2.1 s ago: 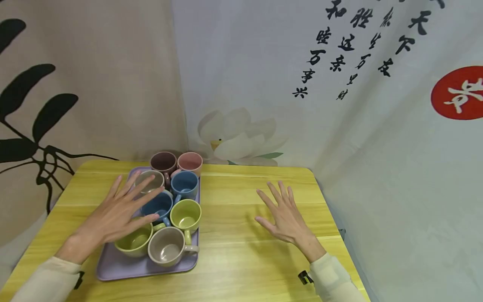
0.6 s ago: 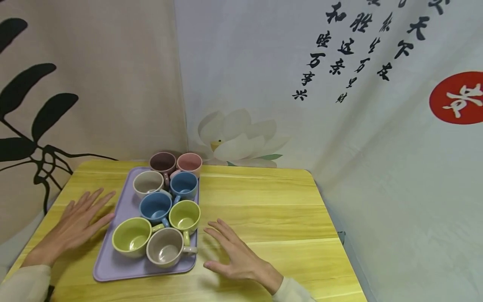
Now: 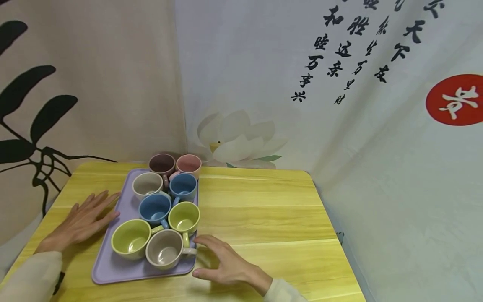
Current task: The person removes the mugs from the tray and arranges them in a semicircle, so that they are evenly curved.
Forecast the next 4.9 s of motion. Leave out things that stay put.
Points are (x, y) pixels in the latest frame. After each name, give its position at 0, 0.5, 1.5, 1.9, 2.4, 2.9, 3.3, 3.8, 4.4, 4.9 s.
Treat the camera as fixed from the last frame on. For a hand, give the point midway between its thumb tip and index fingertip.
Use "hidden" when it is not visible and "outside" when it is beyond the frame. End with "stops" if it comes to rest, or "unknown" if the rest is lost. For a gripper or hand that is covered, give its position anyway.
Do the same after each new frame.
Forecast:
grey-beige mug: (165, 250) (165, 250) (167, 255) (181, 262) (219, 246) (244, 223) (260, 213) (282, 210) (308, 215) (324, 223)
right hand: (189, 254) (187, 257) (189, 264) (204, 266) (235, 255) (254, 238) (265, 229) (280, 229) (295, 230) (303, 231)

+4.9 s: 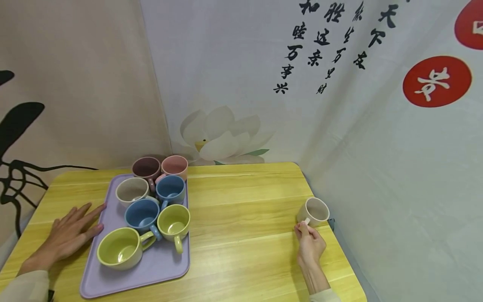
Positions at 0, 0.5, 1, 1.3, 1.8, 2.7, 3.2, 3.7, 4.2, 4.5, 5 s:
right hand: (295, 222) (298, 223) (299, 223) (299, 223) (302, 224) (239, 220) (205, 235) (183, 249) (171, 252) stops

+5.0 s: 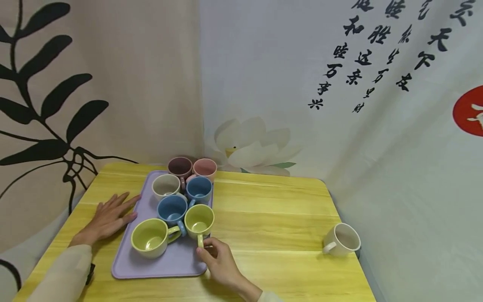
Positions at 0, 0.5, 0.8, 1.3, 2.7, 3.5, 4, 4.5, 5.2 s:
small lime-green mug: (199, 222) (200, 222) (200, 221) (204, 219) (253, 204) (290, 202) (311, 206) (323, 212) (329, 215)
right hand: (193, 249) (194, 247) (197, 247) (202, 246) (245, 226) (275, 218) (292, 217) (302, 218) (307, 220)

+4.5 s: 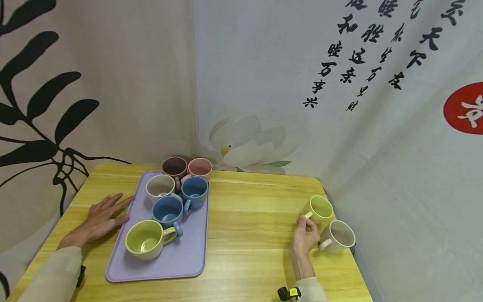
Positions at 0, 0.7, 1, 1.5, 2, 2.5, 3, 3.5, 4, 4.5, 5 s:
right hand: (298, 216) (303, 218) (304, 218) (306, 219) (305, 219) (304, 221) (286, 220) (244, 219) (208, 227) (192, 223) (184, 215)

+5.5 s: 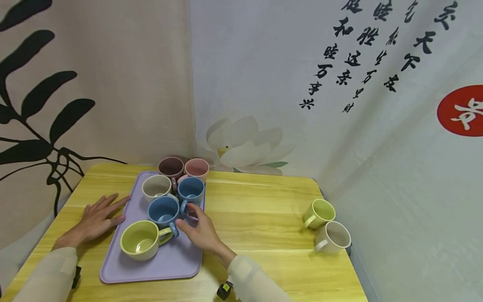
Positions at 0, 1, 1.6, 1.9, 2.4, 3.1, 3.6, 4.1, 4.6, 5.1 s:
small blue mug: (191, 191) (190, 193) (191, 194) (193, 193) (207, 193) (241, 191) (262, 193) (275, 192) (284, 193) (292, 193)
right hand: (177, 212) (183, 211) (187, 214) (190, 214) (203, 214) (234, 210) (253, 208) (264, 207) (271, 206) (279, 206)

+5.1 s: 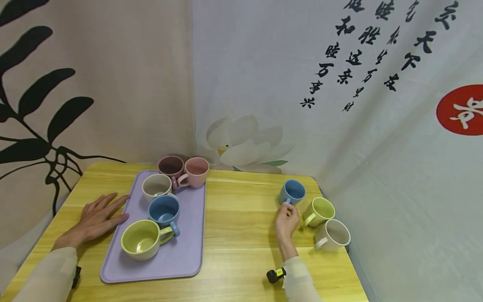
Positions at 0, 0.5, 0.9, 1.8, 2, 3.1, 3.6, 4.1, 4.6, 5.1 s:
right hand: (279, 204) (284, 204) (287, 204) (286, 205) (285, 205) (250, 214) (215, 219) (186, 228) (173, 230) (171, 230)

